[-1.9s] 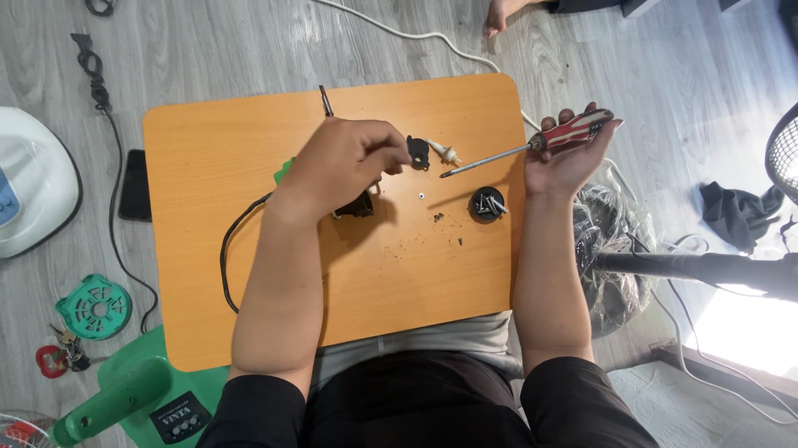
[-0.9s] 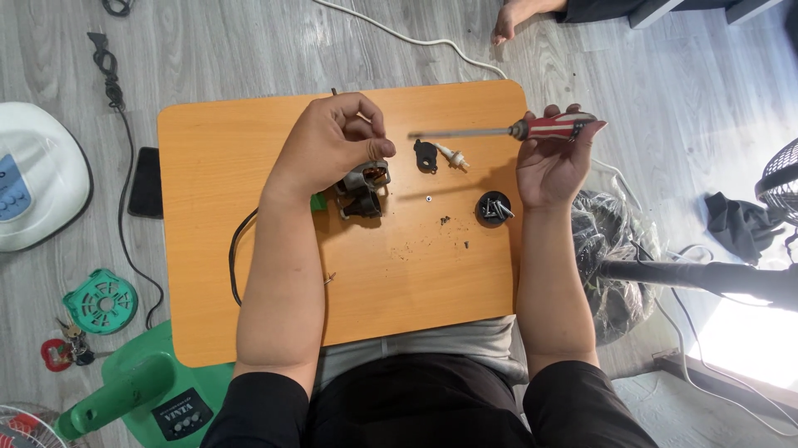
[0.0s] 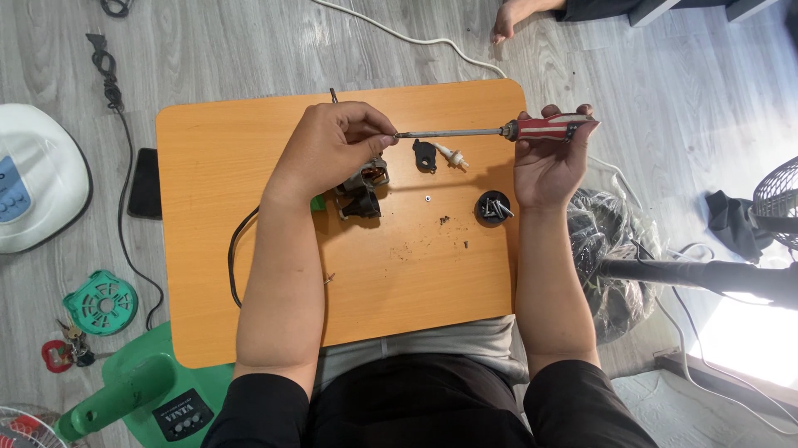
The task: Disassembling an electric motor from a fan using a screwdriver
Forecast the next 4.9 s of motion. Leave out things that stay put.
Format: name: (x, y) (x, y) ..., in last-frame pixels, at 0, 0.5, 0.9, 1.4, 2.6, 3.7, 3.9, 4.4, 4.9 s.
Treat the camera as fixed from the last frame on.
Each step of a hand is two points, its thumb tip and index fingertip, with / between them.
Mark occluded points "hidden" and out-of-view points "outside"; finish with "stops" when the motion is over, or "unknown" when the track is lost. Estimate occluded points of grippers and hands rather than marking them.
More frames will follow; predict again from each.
screwdriver with stars-and-stripes handle: (505, 131) (506, 130) (506, 130) (504, 130) (477, 127) (480, 122) (495, 113) (495, 109) (497, 118)
fan motor with green bracket and cable: (359, 177) (359, 177) (359, 177) (359, 177) (359, 177) (359, 177) (359, 177) (363, 166) (345, 150)
small metal screw: (395, 136) (395, 131) (396, 130) (394, 130) (368, 114) (369, 68) (386, 43) (388, 35) (380, 77)
left hand: (386, 143)/(395, 134) (384, 141)/(393, 128) (386, 140)/(395, 126) (386, 138)/(395, 126) (365, 117)/(369, 112) (374, 128)/(367, 82) (379, 222)/(385, 132) (371, 221)/(386, 180) (379, 186)/(348, 145)
right hand: (591, 129)/(582, 111) (592, 131)/(582, 114) (591, 131)/(580, 116) (592, 131)/(582, 115) (540, 128)/(532, 120) (530, 146)/(538, 132) (539, 140)/(547, 128) (548, 135)/(548, 124) (553, 127)/(554, 122)

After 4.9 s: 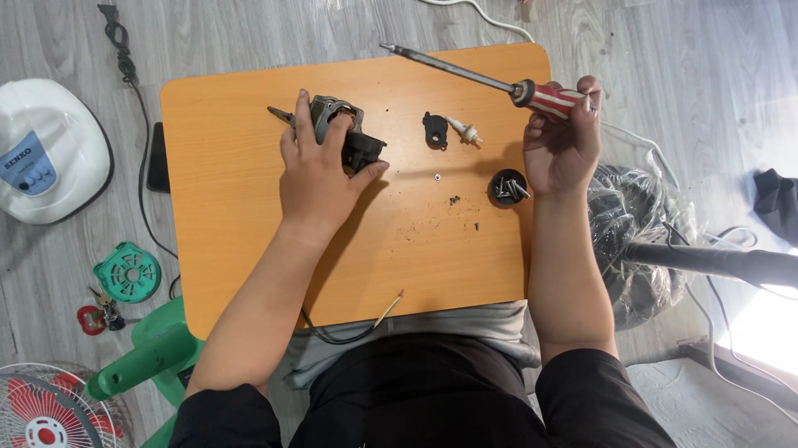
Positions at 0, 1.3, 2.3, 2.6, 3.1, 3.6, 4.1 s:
screwdriver with stars-and-stripes handle: (515, 91) (499, 106) (514, 99) (512, 100) (514, 101) (516, 101) (491, 125)
fan motor with green bracket and cable: (339, 131) (338, 146) (315, 160) (315, 160) (315, 160) (315, 160) (331, 156)
small metal screw: (385, 46) (370, 103) (397, 81) (395, 82) (395, 83) (401, 85) hidden
left hand: (385, 166)/(351, 122) (371, 172)/(358, 125) outside outside outside (385, 192)/(376, 161) (377, 167)/(364, 136)
right hand: (578, 101)/(580, 95) (580, 95)/(577, 90) (582, 95)/(577, 92) (585, 96)/(576, 91) (586, 97)/(577, 93) (580, 96)/(580, 92) (559, 97)/(568, 93)

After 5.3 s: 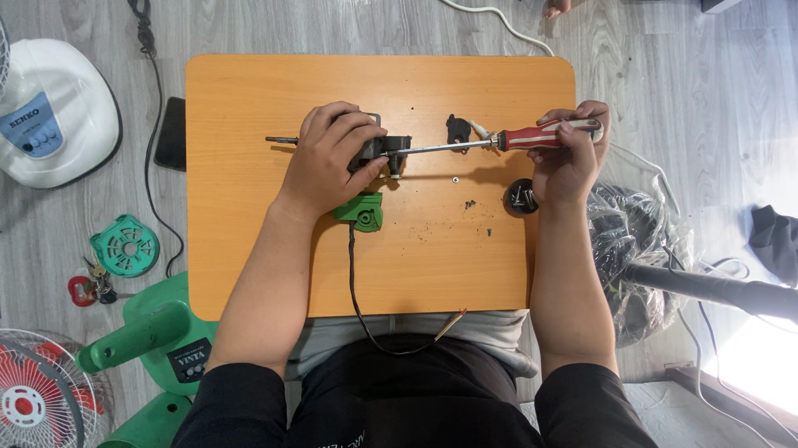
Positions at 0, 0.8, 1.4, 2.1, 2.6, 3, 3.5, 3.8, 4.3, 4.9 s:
screwdriver with stars-and-stripes handle: (494, 142) (491, 143) (492, 146) (493, 154) (493, 153) (500, 150) (513, 149) stops
left hand: (389, 156)/(383, 132) (388, 157)/(383, 132) (381, 156)/(381, 132) (382, 155)/(380, 131) (383, 158)/(380, 132) (385, 158)/(384, 133) (395, 158)/(391, 148) (391, 153)/(392, 149) (386, 152)/(390, 148) (382, 148)/(383, 147)
right hand: (568, 122)/(586, 117) (566, 133)/(595, 122) (566, 137)/(591, 132) (561, 152)/(583, 149) (562, 147)/(583, 145) (574, 143)/(592, 141) (595, 139)/(608, 137) (596, 140)/(609, 138) (592, 140)/(611, 139) (592, 133)/(603, 133)

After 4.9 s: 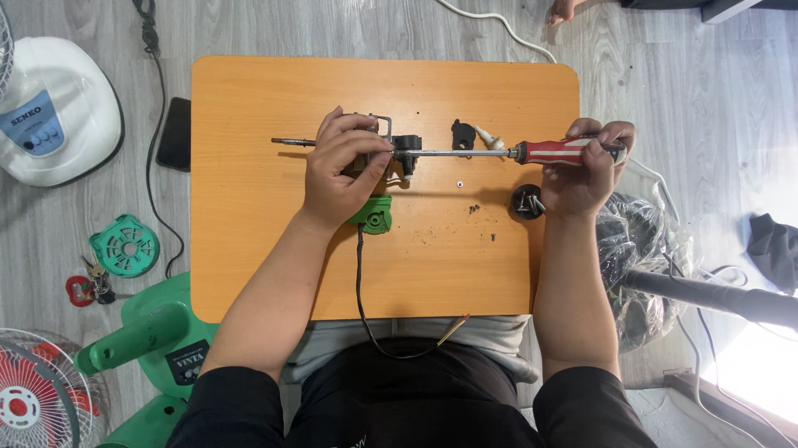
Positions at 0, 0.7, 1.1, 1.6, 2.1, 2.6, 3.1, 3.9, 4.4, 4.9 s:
screwdriver with stars-and-stripes handle: (512, 153) (512, 152) (510, 152) (533, 145) (521, 148) (508, 154) (499, 157) (490, 149) (481, 138) (483, 139)
fan motor with green bracket and cable: (364, 144) (364, 144) (366, 143) (370, 145) (367, 147) (366, 147) (366, 146) (358, 140) (351, 135) (351, 135)
left hand: (389, 152)/(390, 151) (389, 154)/(391, 152) (388, 154)/(389, 148) (405, 166)/(399, 126) (402, 163)/(394, 140) (396, 165)/(392, 138) (395, 168)/(391, 138) (382, 153)/(380, 129) (376, 145)/(371, 120) (375, 145)/(370, 121)
right hand: (597, 141)/(608, 140) (602, 137)/(603, 136) (598, 137)/(601, 137) (619, 132)/(620, 134) (603, 129)/(609, 132) (587, 136)/(599, 135) (578, 140)/(589, 139) (573, 146)/(591, 134) (565, 128)/(574, 120) (552, 129)/(577, 117)

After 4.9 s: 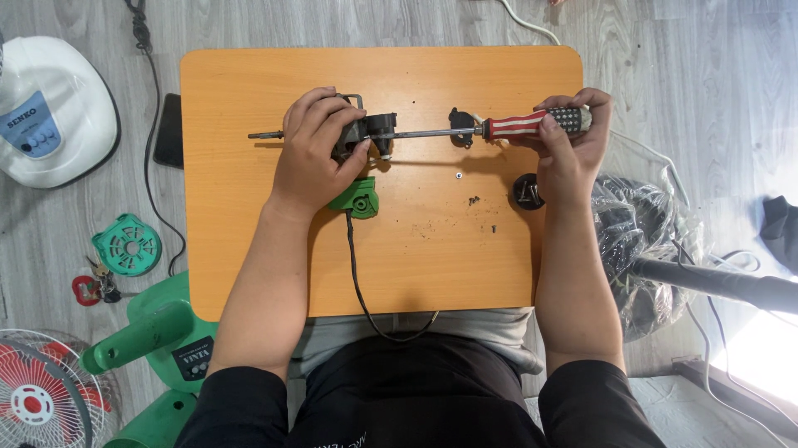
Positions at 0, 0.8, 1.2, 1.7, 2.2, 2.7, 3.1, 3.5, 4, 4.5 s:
right hand: (552, 117)/(579, 104) (550, 115)/(575, 107) (550, 124)/(580, 116) (546, 141)/(579, 140) (545, 131)/(576, 135) (539, 143)/(581, 131) (556, 128)/(580, 106) (555, 126)/(584, 105) (567, 122)/(594, 106) (558, 119)/(586, 105)

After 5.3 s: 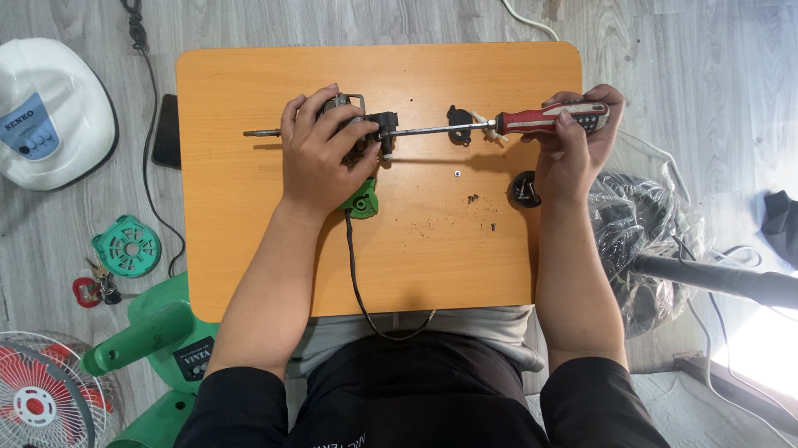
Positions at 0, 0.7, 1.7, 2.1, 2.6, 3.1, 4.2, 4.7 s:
screwdriver with stars-and-stripes handle: (493, 124) (501, 129) (495, 133) (494, 128) (509, 123) (494, 128) (479, 129) (479, 130)
small metal screw: hidden (384, 143) (375, 146) (368, 140) (385, 135) (376, 144) (366, 136) (365, 136)
left hand: (377, 141)/(374, 130) (389, 142)/(382, 139) (386, 145)/(375, 139) (393, 153)/(373, 122) (382, 149)/(373, 112) (375, 144)/(371, 117) (362, 136)/(363, 112) (362, 134)/(360, 113)
right hand: (567, 113)/(594, 99) (581, 116)/(606, 101) (566, 124)/(597, 107) (566, 115)/(588, 103) (575, 107)/(595, 98) (557, 110)/(582, 98) (543, 116)/(570, 107) (541, 119)/(574, 111)

